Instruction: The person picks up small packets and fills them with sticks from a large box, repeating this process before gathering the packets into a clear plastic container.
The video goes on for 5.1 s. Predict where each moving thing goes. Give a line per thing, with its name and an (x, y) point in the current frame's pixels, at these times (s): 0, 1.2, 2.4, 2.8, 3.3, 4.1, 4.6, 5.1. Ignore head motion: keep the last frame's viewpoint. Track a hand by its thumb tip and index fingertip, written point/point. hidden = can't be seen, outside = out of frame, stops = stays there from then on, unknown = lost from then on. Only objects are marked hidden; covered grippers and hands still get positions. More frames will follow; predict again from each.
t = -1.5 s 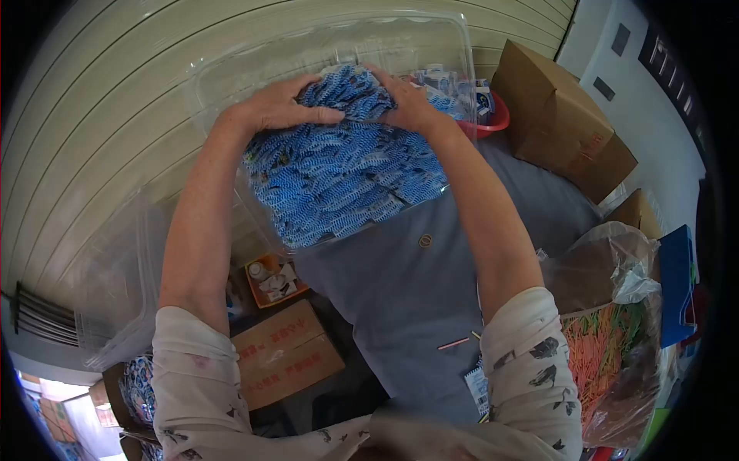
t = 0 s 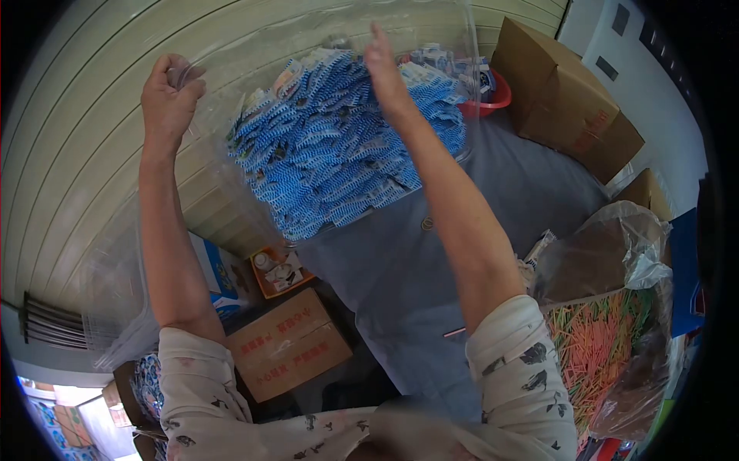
clear plastic container of blue packets: (335, 133) (351, 138) (351, 129) stops
small blue and white packet: hidden (510, 365) (510, 365) (508, 381) (516, 361) (521, 351) stops
bunch of pink sticks: hidden hidden hidden hidden hidden (617, 367) (605, 347) (599, 343)
left hand: (197, 83)/(190, 68) (362, 72)/(354, 64) (507, 291)/(519, 280) (488, 384)/(513, 376) (490, 382)/(510, 377) (508, 369)/(515, 362) (504, 365)/(506, 358) (499, 372)/(506, 358)
right hand: (344, 59)/(363, 32) (433, 361)/(424, 335) (587, 387)/(593, 379) (599, 326)/(602, 327) (617, 323)/(622, 322) (628, 356)/(615, 338) (603, 345)/(613, 335) (594, 347)/(611, 333)

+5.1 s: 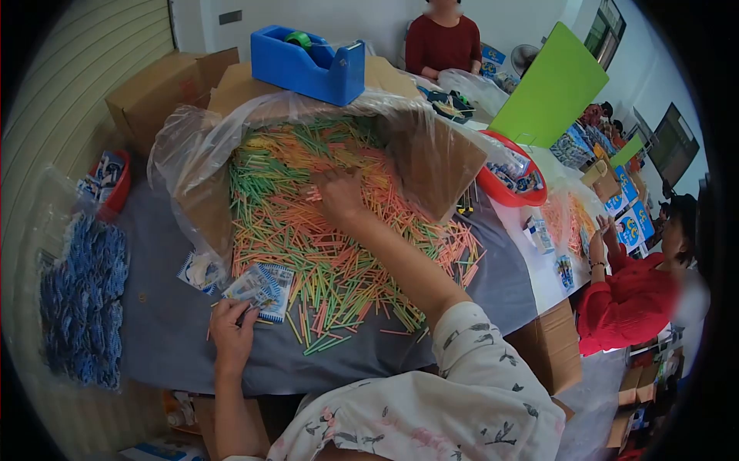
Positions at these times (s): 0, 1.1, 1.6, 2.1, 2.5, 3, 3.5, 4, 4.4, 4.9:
small blue and white packet: (247, 288) (279, 286) (283, 269) (221, 345) (204, 311) (194, 336) (196, 343) stops
bunch of pink sticks: (318, 194) (283, 267) (263, 291) hidden hidden hidden hidden hidden hidden hidden
left hand: (255, 314)/(248, 303) (271, 317)/(261, 305) (275, 306)/(270, 293) (216, 357)/(218, 349) (200, 343)/(182, 328) (209, 381)/(193, 375) (224, 390)/(224, 384) (220, 400)/(219, 395) (236, 426)/(233, 419) outside
right hand: (317, 201)/(315, 177) (277, 235)/(245, 279) (254, 275)/(230, 250) (305, 232)/(304, 228) (325, 193)/(329, 191) (304, 194)/(310, 193) (319, 196)/(313, 182) (315, 214)/(311, 202) (324, 217)/(307, 186) (297, 221)/(286, 232)

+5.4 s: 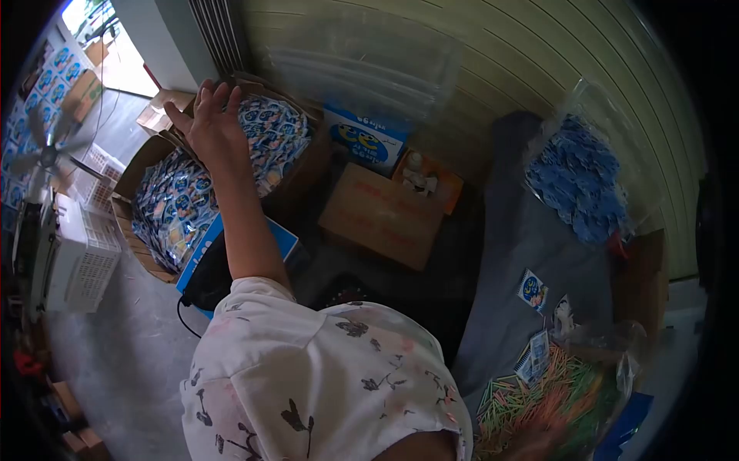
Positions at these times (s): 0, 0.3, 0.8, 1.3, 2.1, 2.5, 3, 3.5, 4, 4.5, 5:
small blue and white packet: (536, 352) (536, 352) (536, 352) (544, 353) (541, 352) (541, 353) (548, 380) (548, 390) (553, 404) (537, 306) (534, 301)
bunch of orange sticks: hidden hidden hidden (566, 426) (550, 419) (565, 443) (567, 425) (569, 424) hidden hidden hidden
left hand: (206, 98)/(169, 101) (385, 147)/(380, 124) (537, 366)/(545, 372) (532, 366)/(541, 368) (530, 368)/(538, 369) (526, 371)/(530, 371) (541, 383)/(546, 379) (543, 392)/(549, 390) (544, 405)/(553, 401) (541, 306)/(553, 306) (525, 369)/(533, 372)
right hand: (546, 417)/(552, 416) (536, 421)/(539, 423) (552, 408)/(555, 408) (562, 423)/(565, 423) (557, 405)/(549, 403) (576, 432)/(572, 417) (578, 431)/(575, 405) (578, 428)/(573, 402) (572, 413)/(573, 396) (528, 437)/(529, 440) (536, 443)/(546, 442)

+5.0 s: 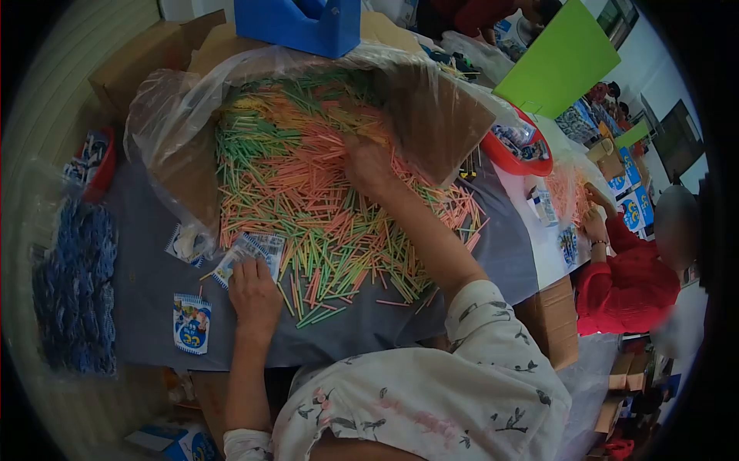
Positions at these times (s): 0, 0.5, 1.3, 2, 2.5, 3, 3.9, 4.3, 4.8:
small blue and white packet: (240, 260) (249, 260) (246, 263) (244, 258) (250, 258) (244, 253) (271, 224) (283, 218) (292, 208)
bunch of pink sticks: hidden (337, 166) (294, 176) (333, 136) (329, 143) (330, 148) (304, 188) (319, 177) (328, 167)
left hand: (261, 275)/(259, 259) (274, 278)/(273, 262) (279, 272)/(268, 265) (247, 271)/(244, 268) (255, 271)/(253, 267) (249, 269)/(248, 269) (274, 249)/(265, 245) (279, 242)/(270, 238) (290, 228)/(281, 220)
right hand: (351, 156)/(344, 139) (312, 161)/(319, 171) (302, 170)/(294, 158) (316, 135)/(315, 144) (314, 144)/(321, 157) (307, 150)/(320, 165) (313, 152)/(278, 182) (320, 151)/(289, 178) (341, 128)/(301, 155)

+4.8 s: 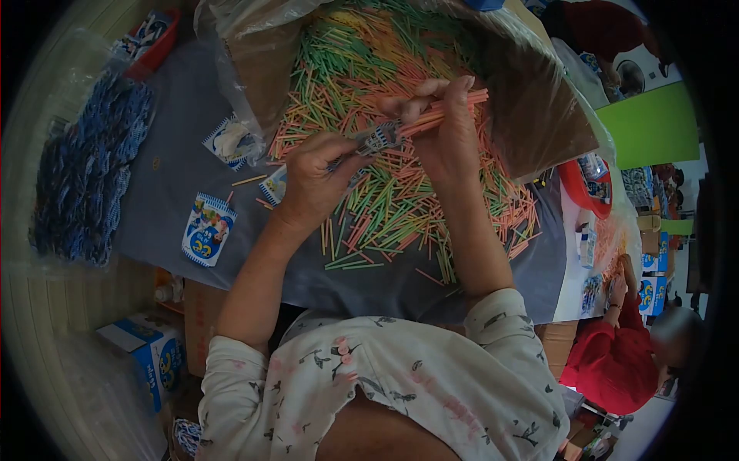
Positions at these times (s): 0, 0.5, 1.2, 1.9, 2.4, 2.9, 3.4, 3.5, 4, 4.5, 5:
small blue and white packet: (375, 141) (387, 118) (365, 137) (207, 236) stops
small blue and white packet: hidden hidden hidden (299, 180) (302, 172) (306, 179) (302, 181) (304, 181) (289, 179) (336, 170) (369, 180)
bunch of pink sticks: (441, 114) (410, 106) hidden hidden hidden hidden hidden hidden hidden hidden hidden
bunch of pink sticks: hidden hidden hidden hidden (401, 81) (404, 115) (413, 122) (407, 121) (435, 114) (391, 144) hidden
left hand: (365, 161)/(360, 148) (379, 136)/(376, 122) (374, 149)/(372, 128) (314, 218)/(307, 186) (310, 193)/(306, 178) (313, 198)/(309, 199) (307, 207)/(305, 205) (300, 208)/(301, 204) (304, 208)/(305, 205) (332, 190)/(328, 183) (367, 198)/(361, 178)
right hand: (472, 80)/(416, 88) (427, 76)/(384, 78) (435, 77)/(384, 67) (404, 119)/(401, 105) (409, 100)/(408, 84) (380, 118)/(396, 103) (390, 116)/(377, 106) (392, 125)/(388, 113) (408, 97)/(386, 94) (388, 121)/(318, 124) (375, 138)/(339, 105)

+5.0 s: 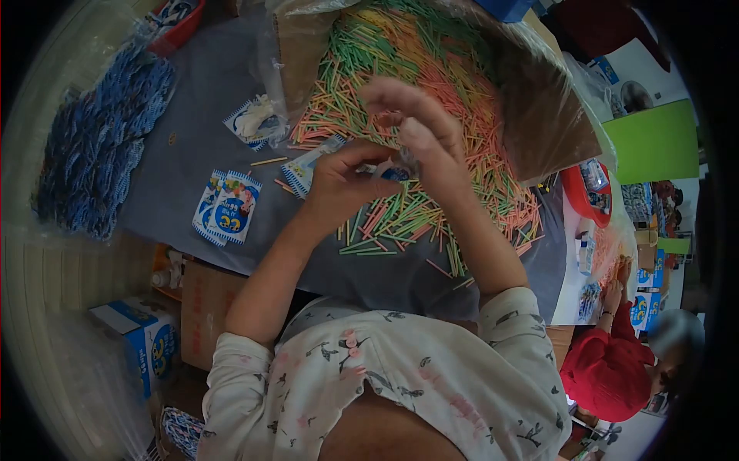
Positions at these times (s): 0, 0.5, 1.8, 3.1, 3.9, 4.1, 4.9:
small blue and white packet: (395, 165) (239, 198) (236, 210) stops
small blue and white packet: hidden (317, 168) (324, 164) stops
bunch of pink and yellow sticks: hidden hidden hidden (457, 101) (460, 100) (451, 100) (428, 117)
left hand: (393, 182)/(388, 162) (235, 204)/(228, 186) (338, 187)/(337, 185) (328, 187)/(328, 182) stops
right hand: (417, 118)/(383, 87) (395, 135)/(413, 136) (438, 141)/(425, 131) (439, 103)/(433, 108) (442, 83)/(430, 89) (435, 80)/(417, 92) (406, 104)/(394, 104)

